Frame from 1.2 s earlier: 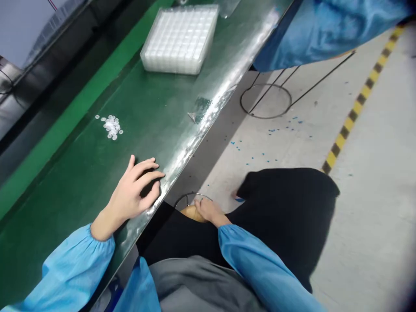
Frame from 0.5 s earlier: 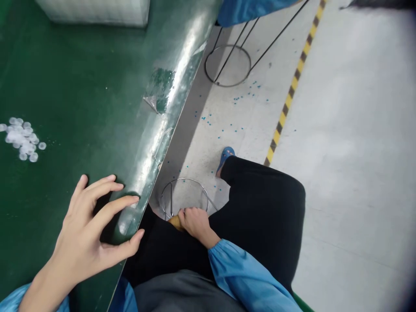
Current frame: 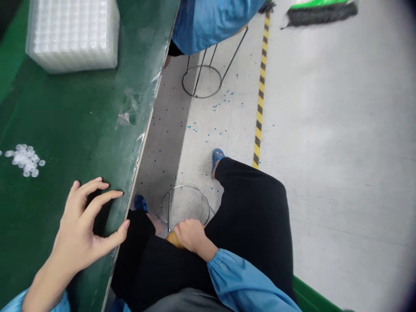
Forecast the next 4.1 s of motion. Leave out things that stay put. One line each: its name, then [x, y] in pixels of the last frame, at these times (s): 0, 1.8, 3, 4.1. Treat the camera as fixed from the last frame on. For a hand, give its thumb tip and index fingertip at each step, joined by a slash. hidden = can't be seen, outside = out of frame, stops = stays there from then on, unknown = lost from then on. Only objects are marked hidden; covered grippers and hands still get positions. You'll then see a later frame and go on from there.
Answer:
stool with wooden seat and metal legs: [179, 235] hidden [189, 226] [183, 222]
left hand: [123, 216]/[119, 197] [119, 225]/[115, 198] [119, 224]/[117, 195] [115, 223]/[118, 191]

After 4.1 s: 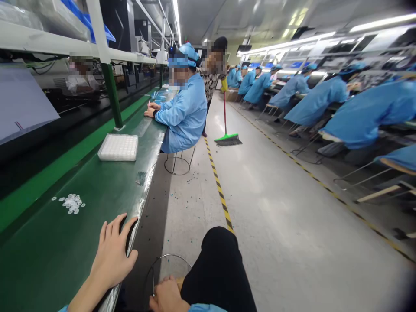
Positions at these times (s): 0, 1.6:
stool with wooden seat and metal legs: [174, 284] [182, 293]

